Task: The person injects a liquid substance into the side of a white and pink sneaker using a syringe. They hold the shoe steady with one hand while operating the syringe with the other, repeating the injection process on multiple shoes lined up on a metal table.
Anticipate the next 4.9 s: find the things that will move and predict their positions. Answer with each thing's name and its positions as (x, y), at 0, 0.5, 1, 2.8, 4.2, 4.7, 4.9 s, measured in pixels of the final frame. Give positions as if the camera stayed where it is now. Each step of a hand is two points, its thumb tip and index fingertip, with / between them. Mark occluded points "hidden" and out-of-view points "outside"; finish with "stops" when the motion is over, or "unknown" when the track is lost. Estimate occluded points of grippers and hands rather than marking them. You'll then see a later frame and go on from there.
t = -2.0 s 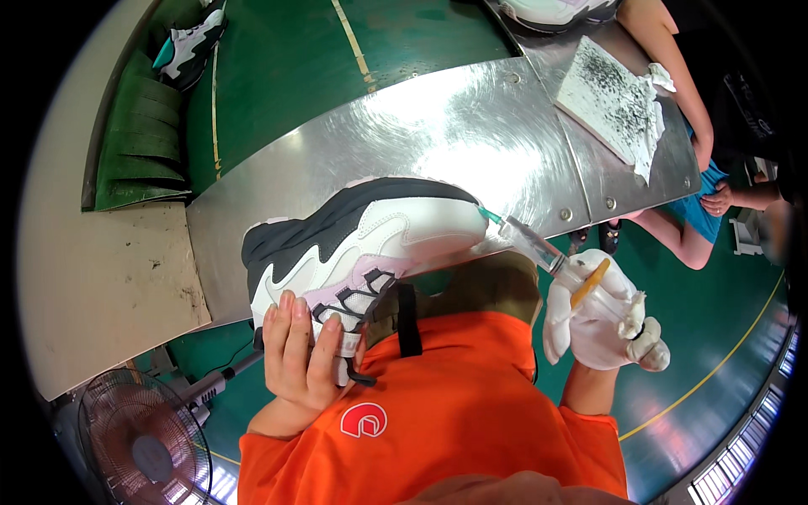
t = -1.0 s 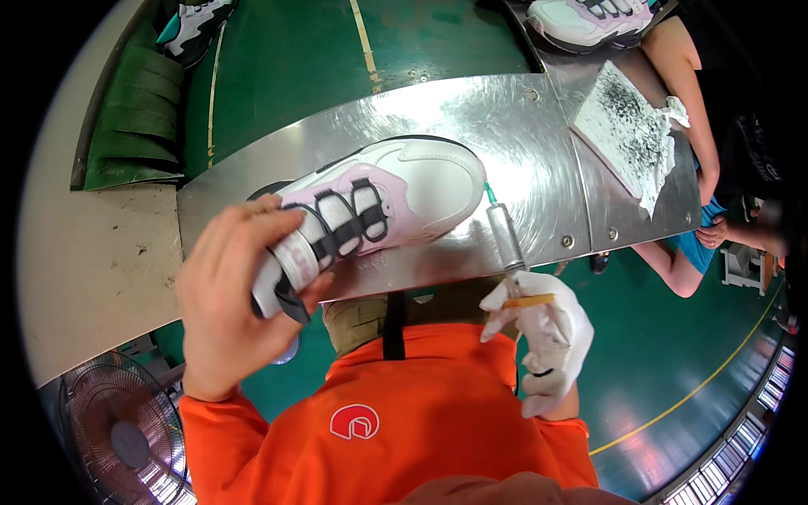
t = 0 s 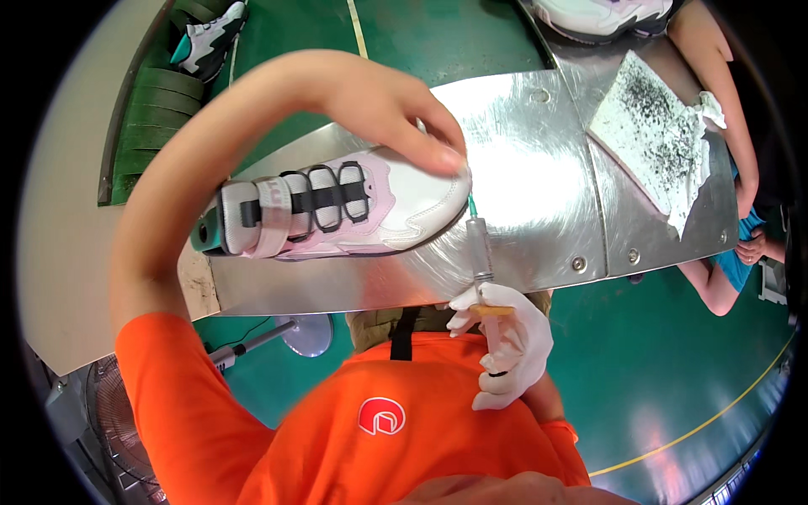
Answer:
clear syringe with teal tip: (480, 250) (423, 211) (163, 169) (641, 216) (624, 164) (656, 222) (661, 252)
white and pink sneaker: (338, 206) (274, 223) (284, 212) outside outside stops
white and pink sneaker: (600, 16) (600, 16) (600, 16) (600, 16) (262, 276) (260, 303) (253, 301)
left hand: (450, 174)/(450, 157) (179, 205)/(247, 82) (159, 175)/(183, 126) outside (286, 210)/(269, 128) (267, 318)/(246, 317) (266, 317)/(250, 311)
right hand: (469, 395)/(475, 289) (548, 476)/(487, 268) (117, 329)/(233, 124) (538, 272)/(619, 221) (580, 211)/(630, 146) (701, 315)/(678, 232) (683, 347)/(683, 262)

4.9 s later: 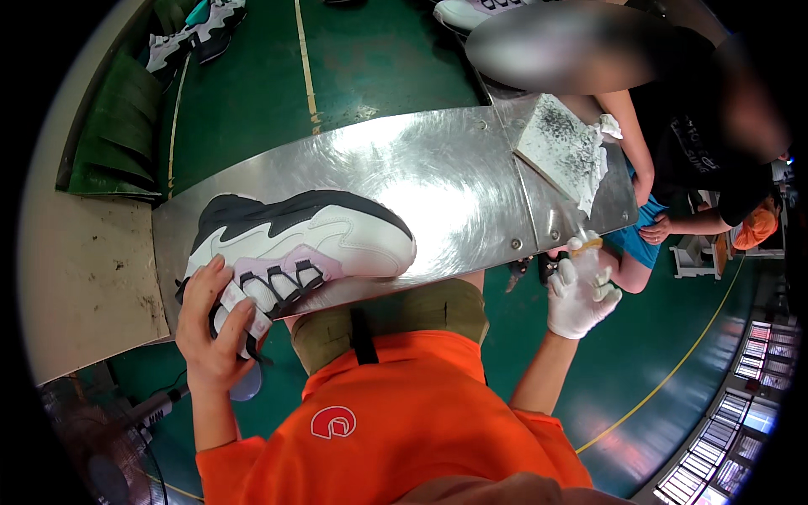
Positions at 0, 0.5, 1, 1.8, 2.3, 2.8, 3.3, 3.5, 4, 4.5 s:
clear syringe with teal tip: (577, 230) (565, 204) (432, 213) (427, 225) (456, 229) (461, 248) (448, 252) (435, 239) (411, 229) (404, 238)
white and pink sneaker: (297, 252) (274, 246) (266, 243) (278, 240) (304, 257) (309, 259) (300, 248) (303, 226) (310, 194) (313, 185)
left hand: (248, 312)/(244, 296) (260, 309)/(261, 298) (266, 312)/(263, 306) (267, 314)/(267, 302) (277, 335)/(282, 321) (291, 340)/(286, 321) (284, 334)/(278, 297) (267, 311)/(262, 258) (253, 242)/(250, 179) (235, 243)/(267, 164)
right hand: (612, 290)/(596, 235) (554, 257)/(564, 207) (586, 244)/(473, 209) (610, 291)/(460, 223) (604, 283)/(485, 224) (592, 334)/(488, 260) (503, 393)/(461, 272) (469, 387)/(444, 267) (421, 353)/(411, 260) (409, 361)/(401, 269)

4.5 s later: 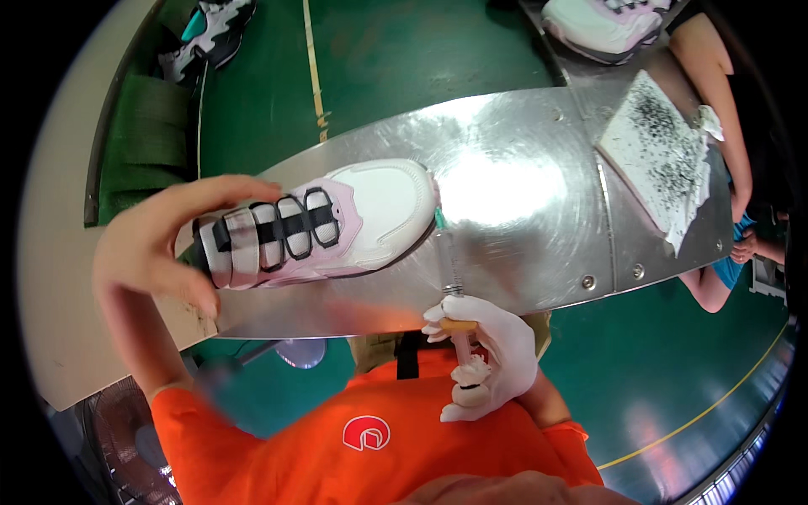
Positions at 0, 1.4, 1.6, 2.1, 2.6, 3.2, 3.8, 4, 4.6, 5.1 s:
clear syringe with teal tip: (449, 268) (207, 158) (236, 157) (293, 170) (522, 90) (640, 217) (634, 178) (639, 191) (654, 212) (678, 269)
white and pink sneaker: (318, 225) (236, 239) (245, 232) (249, 231) (260, 165) outside outside stops
white and pink sneaker: (606, 25) (606, 25) (606, 25) (606, 25) (606, 25) (606, 25) (605, 7) (586, 6) (467, 237) (440, 204)
left hand: (226, 316)/(268, 197) (164, 177)/(194, 138) (174, 178)/(206, 147) (184, 176)/(217, 154) (200, 75)/(233, 68) outside (563, 9)/(555, 25) (531, 15)/(525, 32) (499, 375)/(510, 357) (365, 228)/(365, 129)
right hand: (438, 409)/(440, 310) (205, 268)/(274, 142) (270, 264)/(291, 144) (355, 284)/(339, 162) (539, 230)/(549, 123) (542, 280)/(618, 231) (551, 224)/(618, 179) (566, 220)/(630, 186) (617, 262)/(645, 201) (689, 352)/(690, 303)

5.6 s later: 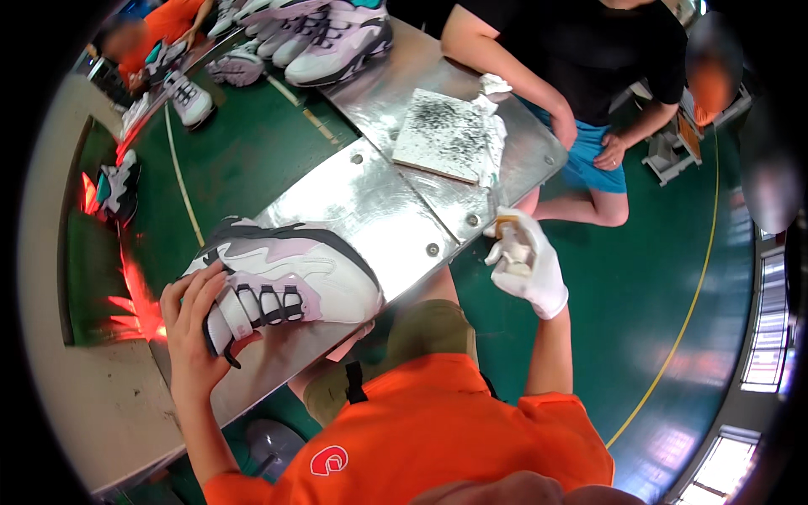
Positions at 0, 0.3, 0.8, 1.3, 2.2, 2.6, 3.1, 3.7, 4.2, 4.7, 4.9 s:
clear syringe with teal tip: (497, 206) (478, 205) (342, 253) (328, 265) (343, 261) (367, 242) (368, 174) (516, 153) (479, 223) (385, 236) (366, 241)
white and pink sneaker: (288, 280) (282, 311) (271, 326) (268, 323) (268, 321) (266, 319) (270, 316) (269, 307) stops
left hand: (258, 334)/(221, 283) (256, 363)/(237, 340) (249, 368)/(252, 358) (248, 369)/(252, 357) (245, 364)/(248, 351) (246, 362)/(241, 340) (265, 363)/(241, 336) (246, 356)/(241, 329) (243, 351)/(240, 331) stops
right hand: (491, 284)/(498, 218) (498, 259)/(495, 208) (492, 222)/(368, 237) (451, 224)/(344, 249) (461, 244)/(369, 244) (525, 235)/(384, 221) (432, 249)/(412, 165) (506, 217)/(516, 159) (514, 237)/(501, 211) (516, 215)/(486, 243) (490, 217)/(437, 243)

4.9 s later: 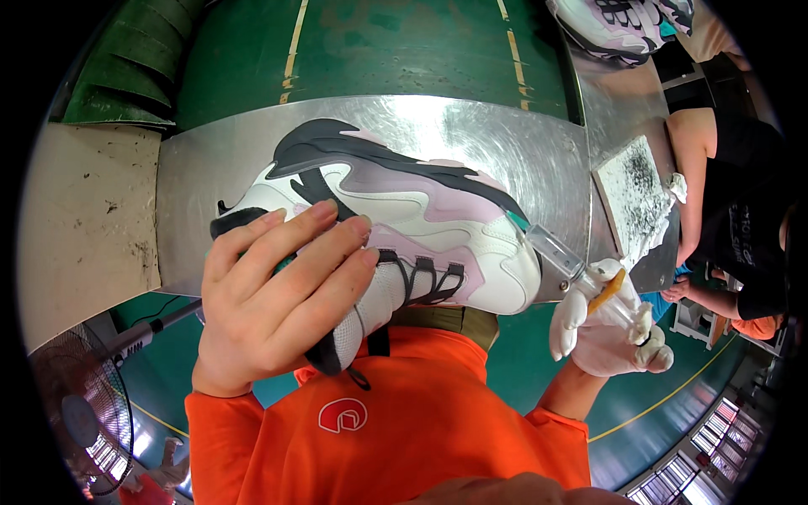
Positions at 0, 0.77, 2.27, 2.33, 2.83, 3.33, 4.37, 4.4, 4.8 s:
clear syringe with teal tip: (557, 254) (561, 266) (560, 314) (560, 313) (524, 278) (499, 279) (401, 104) (362, 92) (394, 94)
white and pink sneaker: (388, 227) (400, 237) (422, 259) (425, 258) (443, 219) (459, 207) (338, 236) (325, 223) (315, 176)
left hand: (336, 276)/(358, 257) (338, 287)/(355, 257) (371, 335)/(360, 310) (379, 334)/(362, 301) (362, 269)/(365, 176) (353, 322)/(401, 143) (211, 128)/(268, 14) (203, 119)/(255, 21) (205, 83)/(246, 43)
right hand: (666, 355)/(631, 341) (669, 381)/(589, 273) (590, 428)/(558, 325) (580, 430)/(555, 329) (494, 410)/(509, 349) (464, 394)/(481, 342) (652, 417)/(520, 162) (647, 402)/(487, 138) (596, 196)/(459, 105)

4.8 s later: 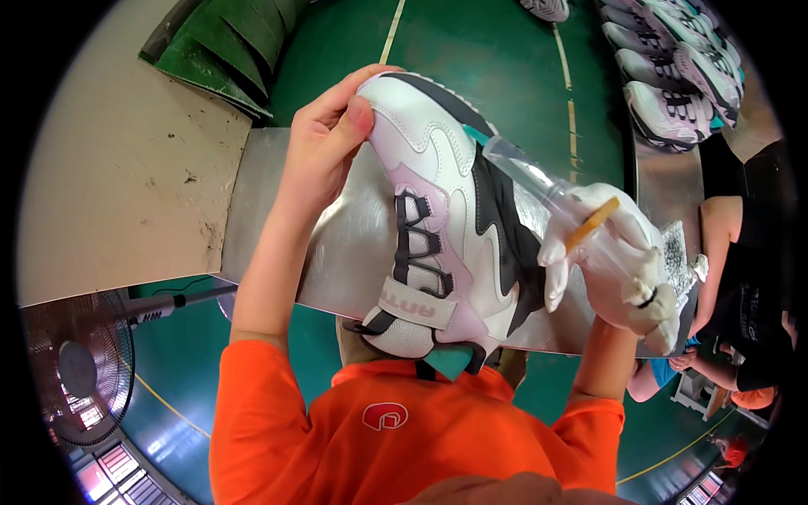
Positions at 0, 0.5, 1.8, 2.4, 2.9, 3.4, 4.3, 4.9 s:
clear syringe with teal tip: (528, 174) (623, 144) (607, 219) (596, 204) (573, 144) (561, 142) (568, 88) (683, 248)
white and pink sneaker: (444, 221) (448, 230) (439, 271) (427, 267) (419, 263) (425, 265) (423, 263) (452, 259)
left hand: (367, 102)/(393, 71) (346, 119)/(356, 121) (354, 288)/(409, 298) (364, 294)/(414, 294) (361, 292)/(417, 299) (356, 286)/(423, 295) (364, 305)/(414, 299) (392, 284)/(426, 277)
right hand: (649, 284)/(570, 195) (680, 327)/(653, 178) (564, 324)/(560, 268) (571, 317)/(565, 273) (513, 234)/(547, 194) (535, 235)/(548, 188) (535, 204)/(535, 157) (620, 293)/(670, 250)

